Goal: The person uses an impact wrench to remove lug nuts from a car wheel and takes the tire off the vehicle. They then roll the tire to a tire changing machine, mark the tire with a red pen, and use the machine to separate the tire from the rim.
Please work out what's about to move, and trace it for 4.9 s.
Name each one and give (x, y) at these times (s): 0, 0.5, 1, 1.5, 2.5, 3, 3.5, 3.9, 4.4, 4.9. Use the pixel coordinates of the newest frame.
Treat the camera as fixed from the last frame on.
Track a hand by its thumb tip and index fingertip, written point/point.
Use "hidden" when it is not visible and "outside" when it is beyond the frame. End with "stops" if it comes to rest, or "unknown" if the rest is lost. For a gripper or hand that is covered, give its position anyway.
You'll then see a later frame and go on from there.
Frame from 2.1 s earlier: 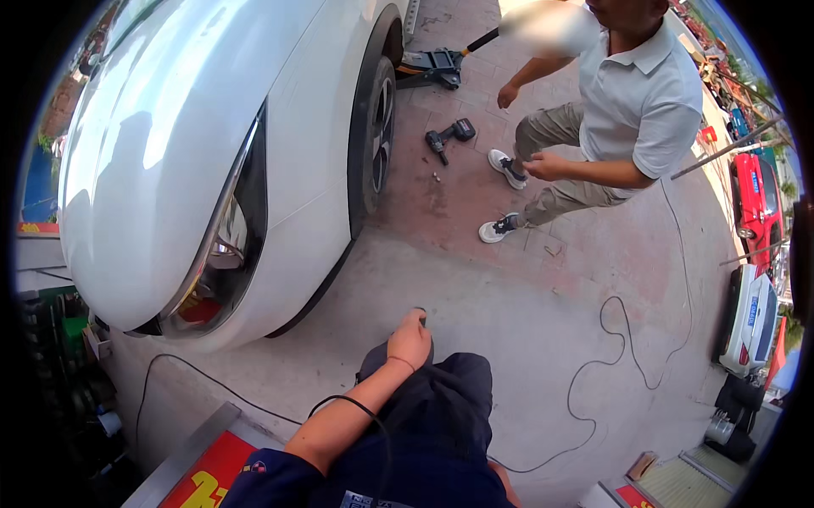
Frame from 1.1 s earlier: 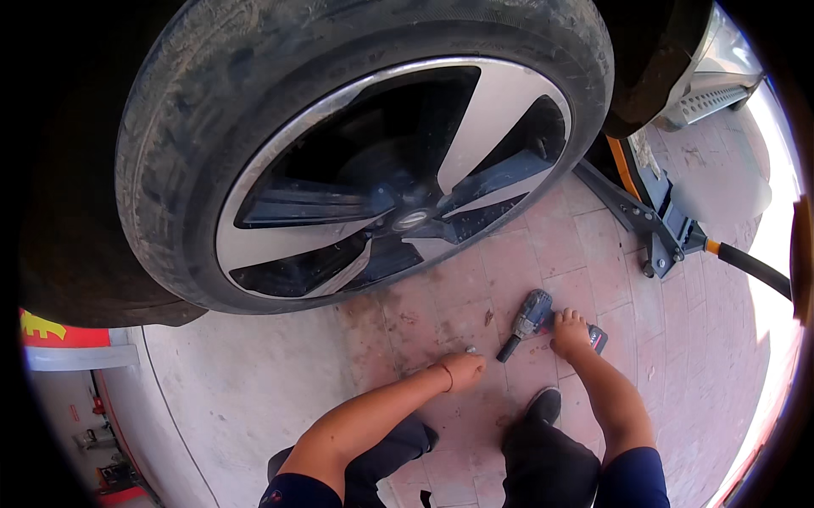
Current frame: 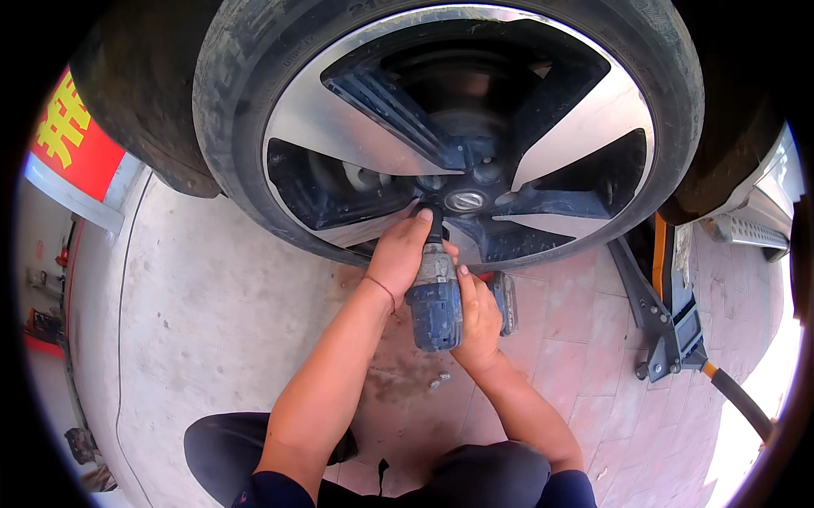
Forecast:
cordless impact wrench: (439, 295) (436, 289) (436, 290) (479, 362) (571, 419) (545, 297) (532, 282) (531, 282) (534, 357) (595, 421)
silver lug nut: hidden hidden hidden (449, 214) (447, 357) stops
silver lug nut: hidden hidden hidden hidden hidden hidden hidden hidden (512, 234) (404, 394)
left hand: (428, 214)/(442, 236) (417, 221)/(446, 226) (423, 218)/(451, 225) (440, 240)/(458, 246) (448, 364)/(443, 352) (513, 215)/(538, 230) (513, 208)/(540, 223) (515, 205)/(536, 221) (509, 207)/(523, 216) (402, 401)/(392, 395)
right hand: (446, 306)/(461, 267) (424, 305)/(470, 264) (426, 305)/(470, 266) (477, 379)/(503, 329) (548, 444)/(552, 432) (515, 312)/(557, 267) (510, 291)/(543, 256) (504, 294)/(546, 256) (516, 364)/(550, 326) (565, 438)/(574, 414)

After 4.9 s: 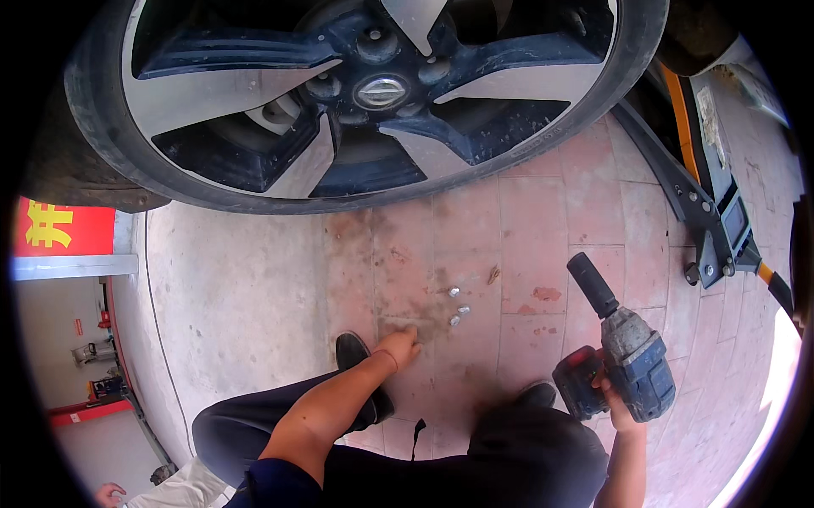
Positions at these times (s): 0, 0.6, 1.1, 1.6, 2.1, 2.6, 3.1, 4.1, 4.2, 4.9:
cordless impact wrench: (628, 362) (455, 217) (445, 199) (434, 182) (425, 168) (434, 163) (422, 165) (608, 329) (617, 335) (608, 324)
silver lug nut: (415, 340) (441, 331) (441, 331) (441, 331) (441, 331) (441, 331) (441, 331) (441, 331) (441, 331) hidden
silver lug nut: hidden hidden hidden hidden hidden hidden hidden (440, 150) (435, 160) (456, 306)
left hand: (421, 347)/(410, 342) (420, 127)/(444, 140) (406, 139)/(410, 153) (289, 284)/(296, 286) (385, 86)/(404, 107) (392, 85)/(416, 96) (388, 93)/(411, 97) (426, 140)/(437, 142) (428, 144)/(438, 147) (446, 313)/(451, 298)
right hand: (595, 382)/(606, 346) (444, 224)/(475, 172) (371, 219)/(377, 167) unknown

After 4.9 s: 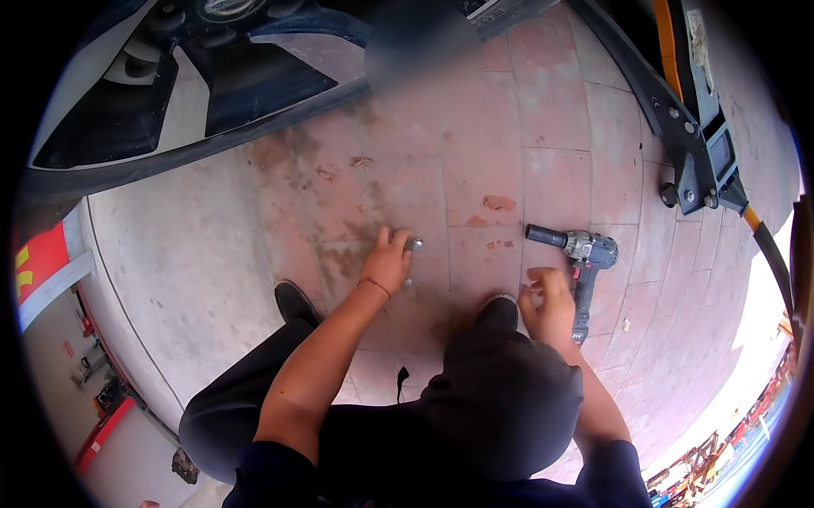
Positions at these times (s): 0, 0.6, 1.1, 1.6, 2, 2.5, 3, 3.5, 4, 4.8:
car wheel with tire: (216, 70) (216, 70) (216, 70) (216, 70) (216, 70) (407, 139) (378, 315) (190, 298) (141, 291) (80, 189)
handful of silver lug nuts: (412, 254) (400, 268) (644, 242) (711, 224) (784, 201) hidden hidden hidden hidden hidden
left hand: (405, 252)/(409, 236) (404, 269)/(401, 253) (517, 271)/(528, 255) (344, 109)/(354, 91) (121, 89)/(128, 81) (195, 286)/(200, 263) (241, 485)/(254, 452) (119, 400)/(141, 376) (69, 370)/(91, 377) unknown
right hand: (520, 294)/(526, 275) (408, 282)/(407, 263) (647, 219)/(642, 216) (714, 157)/(718, 152) (603, 17)/outside (566, 414)/(607, 209) (325, 474)/(319, 444) unknown

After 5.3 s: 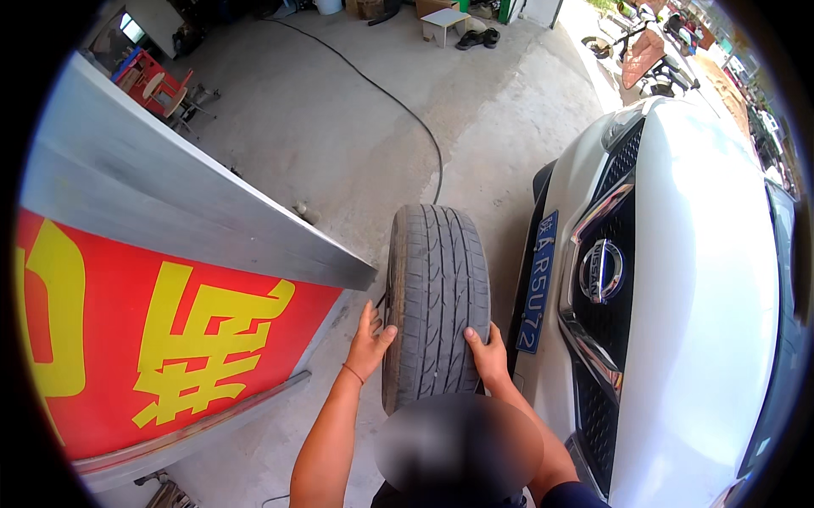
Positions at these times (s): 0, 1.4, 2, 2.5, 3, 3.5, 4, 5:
car wheel with tire: (436, 305) (308, 44) (266, 30) (225, 35) (207, 38) (197, 34) (187, 30) (184, 27)
left hand: (403, 335)/(373, 309) (296, 35)/(286, 55) (251, 21)/(241, 36) (209, 38)/(211, 47) (204, 30)/(196, 40) (193, 28)/(187, 34) (183, 31)/(178, 35) (171, 36)/(170, 37)
right hand: (464, 328)/(484, 321) (331, 33)/(346, 25) (285, 16)/(298, 16) (240, 15)/(252, 14) (219, 23)/(227, 26) (203, 23)/(210, 24) (194, 27)/(200, 28) (185, 22)/(187, 22)

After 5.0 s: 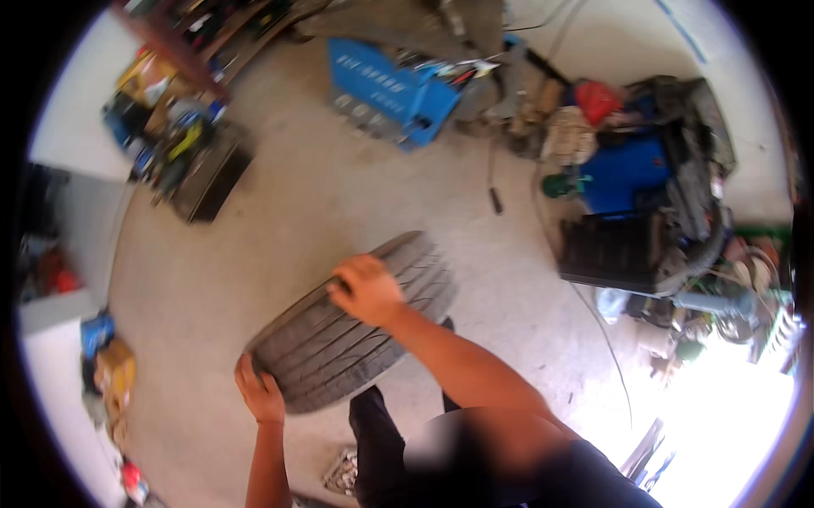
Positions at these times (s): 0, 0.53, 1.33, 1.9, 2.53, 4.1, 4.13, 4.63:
car wheel with tire: (350, 324) (372, 281) (436, 214) (440, 207) (474, 205) (391, 245) (391, 245) hidden
tire changer lever with black grip: (493, 184) (492, 166) hidden hidden hidden hidden hidden hidden
left hand: (268, 367)/(249, 352) (358, 301)/(341, 271) (434, 214)/(417, 187) (450, 165)/(429, 150) (461, 179)/(471, 163) (340, 312)/(348, 274) (340, 313)/(349, 274) unknown
right hand: (338, 288)/(344, 273) (478, 206)/(491, 194) (484, 109)/(481, 103) (466, 97)/(462, 87) (504, 253)/(495, 247) (432, 219)/(429, 222) (434, 219)/(431, 221) (431, 221)/(425, 225)

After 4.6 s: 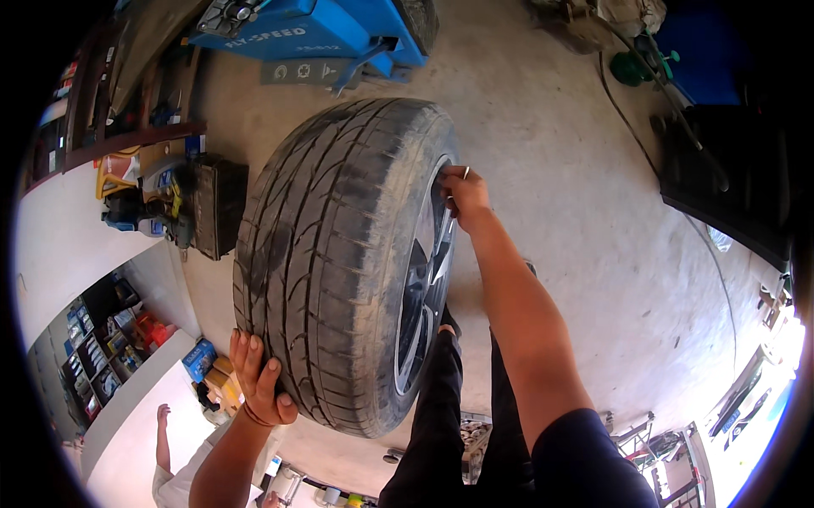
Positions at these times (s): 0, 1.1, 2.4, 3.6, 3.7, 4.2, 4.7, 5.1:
car wheel with tire: hidden (346, 241) (330, 262) (331, 265) stops
red-handled pen-like tool: hidden outside (459, 193) (456, 190) (457, 189) (461, 190) (452, 187) (445, 185)
right hand: (446, 171)/(440, 179) outside (476, 190)/(474, 194) (471, 190)/(467, 190) (476, 185)/(472, 186) (475, 186)/(469, 189) (474, 187)/(467, 183) (450, 195)/(447, 187)

